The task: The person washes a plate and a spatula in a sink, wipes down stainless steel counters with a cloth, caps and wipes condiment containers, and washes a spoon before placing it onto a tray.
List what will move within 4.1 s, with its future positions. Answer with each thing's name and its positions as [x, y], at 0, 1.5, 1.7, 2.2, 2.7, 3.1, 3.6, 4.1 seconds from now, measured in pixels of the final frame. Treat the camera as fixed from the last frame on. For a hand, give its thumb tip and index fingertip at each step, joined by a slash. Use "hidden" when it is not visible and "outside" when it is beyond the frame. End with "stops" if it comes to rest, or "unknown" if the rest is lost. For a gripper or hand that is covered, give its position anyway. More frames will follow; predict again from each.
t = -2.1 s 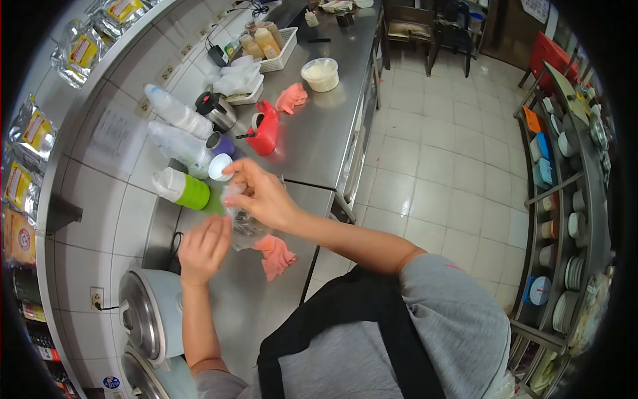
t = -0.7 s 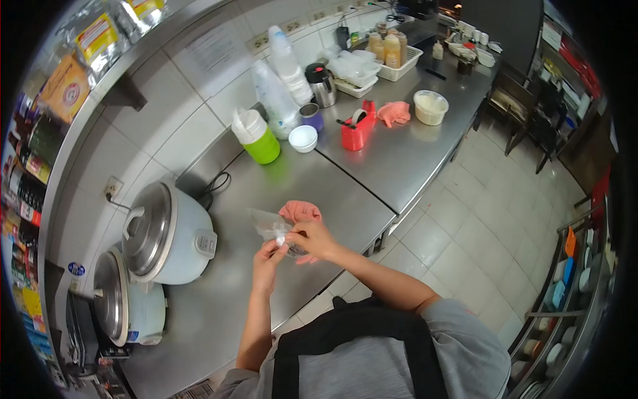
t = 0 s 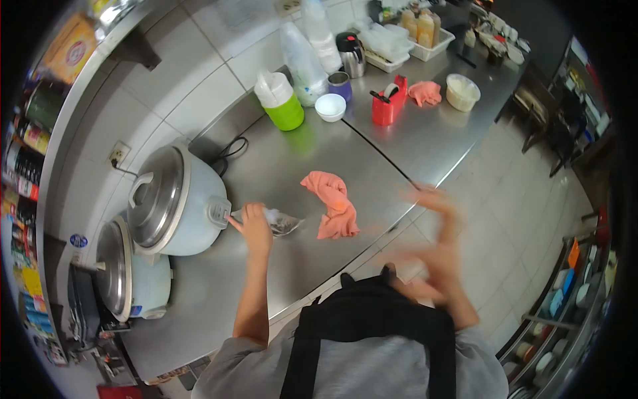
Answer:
small clear plastic bag of food: [275, 222] [256, 234] stops
pink cloth: [333, 204] [522, 106] [525, 91] [461, 54] [430, 64] [456, 94] [440, 123] [468, 103]
round plastic tub of white food: [462, 92] [462, 92] [462, 92] [460, 92] [427, 136] [379, 154] [361, 158] [361, 158]
left hand: [265, 219]/[259, 202] [512, 113]/[512, 108] [519, 96]/[517, 84] [482, 94]/[467, 71] [451, 125]/[428, 104] [416, 157]/[404, 130] [403, 90]/[393, 75] [400, 106]/[392, 84]
right hand: [381, 275]/[389, 236] [560, 116]/[560, 110] [522, 94]/[524, 91] [454, 60]/[456, 50] [429, 71]/[421, 61] [461, 95]/[454, 89] [455, 122]/[448, 116] [423, 92]/[409, 72]

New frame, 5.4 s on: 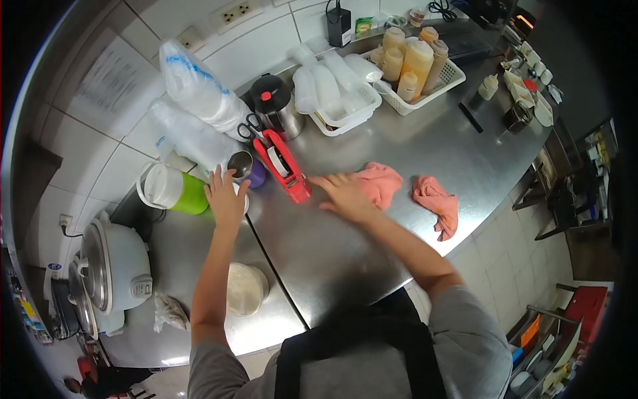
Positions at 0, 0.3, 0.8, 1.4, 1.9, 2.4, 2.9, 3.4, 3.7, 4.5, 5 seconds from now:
pink cloth: [379, 184] [409, 142] [391, 146] [479, 153] [504, 149] [506, 159] stops
small squeeze bottle of dark sauce: [484, 92] [484, 92] [484, 92] [484, 92] [483, 88] [448, 47] [448, 65] stops
large glass jar of dark sauce: [516, 117] [516, 117] [516, 117] [516, 117] [516, 117] [516, 117] [516, 117] [513, 120] [514, 121] [507, 103] [504, 102]
round metal jar lid: hidden hidden [523, 113] [523, 113] [523, 113] [524, 111] [532, 114] [519, 113] [517, 115] [505, 100] [501, 100]
left hand: [246, 181]/[235, 173] [259, 229]/[255, 217] [412, 212]/[410, 205] [420, 105]/[418, 100] [506, 99]/[492, 78] [481, 47]/[469, 34] [483, 67]/[473, 47] [527, 129]/[510, 103] [525, 124]/[507, 105] [518, 109]/[499, 95] [516, 108]/[498, 95]
right hand: [323, 207]/[316, 186] [389, 137]/[398, 128] [408, 152]/[404, 138] [491, 156]/[490, 146] [514, 148]/[517, 138] [525, 119]/[534, 104] [535, 125]/[533, 98] [530, 122]/[519, 104] [524, 100]/[525, 103] [522, 98]/[515, 89] [519, 104]/[511, 92]

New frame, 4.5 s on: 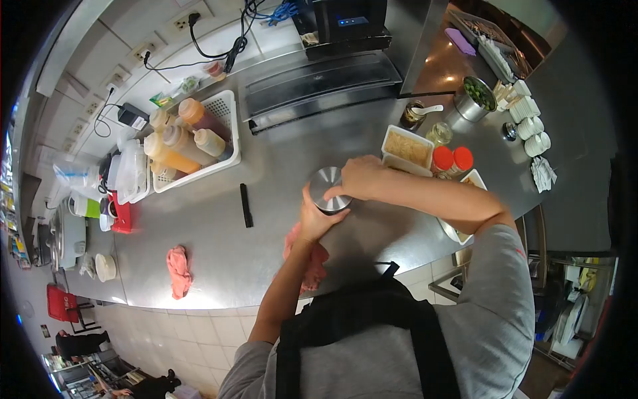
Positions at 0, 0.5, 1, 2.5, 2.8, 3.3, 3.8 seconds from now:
large glass jar of dark sauce: [330, 194] [320, 192] [275, 130] [270, 70] stops
round metal jar lid: [329, 187] [320, 186] [273, 122] [265, 56] stops
white double tray of fried toppings: [407, 153] [407, 153] [407, 153] [404, 165] [382, 167] stops
left hand: [346, 210]/[309, 180] [344, 206]/[307, 179] [304, 135]/[265, 125] [382, 160]/[384, 158] [365, 161]/[363, 151] unknown
right hand: [332, 200]/[349, 174] [323, 208]/[304, 186] [286, 146]/[281, 115] [435, 90]/[437, 83] unknown

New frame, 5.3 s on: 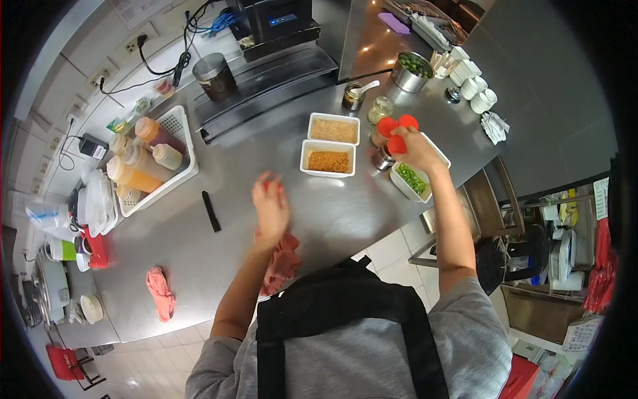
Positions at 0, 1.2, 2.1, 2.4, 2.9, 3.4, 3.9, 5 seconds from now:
small glass jar of dark chili: [384, 158] [323, 218] [296, 205] [296, 201] [301, 200] [281, 186] [248, 162] [194, 93]
red screw lid: [397, 145] [322, 218] [293, 204] [293, 197] [300, 193] [279, 177] [244, 153] [189, 84]
red screw lid: [270, 189] [269, 207] stops
left hand: [283, 191]/[278, 176] [333, 225]/[325, 202] [307, 217]/[295, 192] [309, 213]/[296, 188] [311, 208]/[298, 183] [296, 195]/[276, 173] [267, 168]/[245, 149] [203, 101]/[179, 97]
right hand: [398, 155]/[395, 132] [322, 222]/[321, 208] [308, 216]/[291, 197] [300, 204]/[295, 185] [297, 195]/[317, 172] [273, 185]/[282, 166] [241, 162]/[245, 135] [391, 128]/[395, 109]

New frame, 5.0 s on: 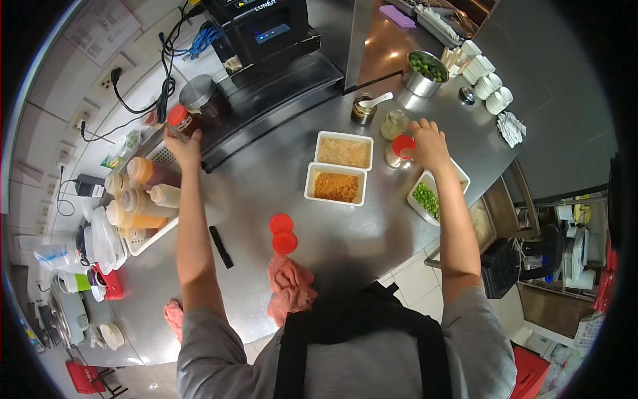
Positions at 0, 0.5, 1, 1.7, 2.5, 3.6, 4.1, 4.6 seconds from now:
red-capped jar of beige seasoning: [400, 151] [393, 171] [337, 240] [246, 136] [230, 86] [230, 86] [232, 82] [236, 233]
red-capped jar of white seasoning: [421, 148] [421, 148] [421, 148] [428, 143] [388, 175] [277, 242] [231, 282] [222, 290]
left hand: [195, 131]/[168, 129] [317, 236]/[318, 222] [351, 255]/[335, 228] [266, 144]/[233, 131] [256, 112]/[235, 110] [295, 258]/[267, 234] [250, 279]/[221, 275] [235, 283]/[211, 283]
right hand: [409, 152]/[412, 129] [394, 179]/[399, 155] [332, 251]/[348, 233] [387, 154]/[399, 127] [385, 186]/[390, 163] [263, 221]/[302, 199] [227, 101]/[236, 64] [239, 244]/[226, 218]

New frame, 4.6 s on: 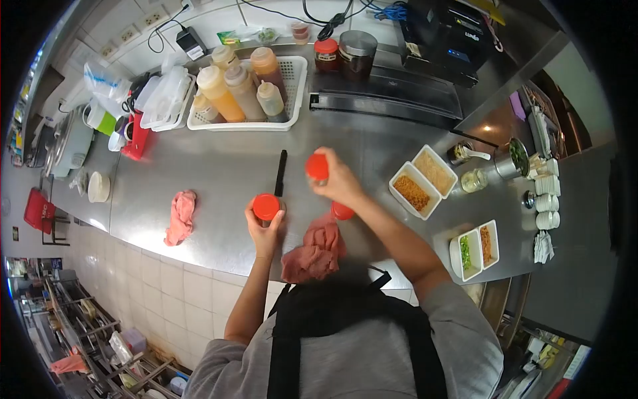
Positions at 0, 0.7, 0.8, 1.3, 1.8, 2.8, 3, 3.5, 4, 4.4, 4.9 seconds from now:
pink cloth: [315, 249] [315, 249] [315, 249] [315, 249] [315, 249] [315, 249] [315, 249] [315, 249] [315, 249] [311, 253] [392, 253]
red-capped jar of white seasoning: [265, 210] [287, 247] [289, 247] [321, 233] [302, 213] [281, 200] stops
glass jar of pale green seasoning: [474, 181] [474, 181] [474, 181] [474, 181] [474, 181] [373, 236] [366, 235] [355, 247] [329, 250] [307, 227] [307, 214]
red screw lid: [342, 209] [342, 209] [342, 209] [342, 209] [342, 209] [350, 216] [365, 231] [350, 231] [319, 244] [303, 224] [303, 212]
left hand: [283, 212]/[257, 198] [295, 258]/[289, 227] [299, 261]/[294, 230] [325, 243]/[316, 212] [321, 221]/[295, 200] [360, 234]/[352, 205] [372, 247]/[371, 217] [362, 233]/[367, 203] [334, 256]/[327, 229] [311, 234]/[304, 210] [356, 207]/[361, 189]
right hand: [315, 181]/[321, 152] [299, 260]/[273, 249] [302, 263]/[290, 242] [322, 254]/[343, 242] [433, 184]/[449, 169] [369, 251]/[375, 219] [356, 248]/[370, 216] [346, 272]/[352, 229] [326, 274]/[328, 231] [326, 269]/[321, 251] [381, 267]/[388, 252]

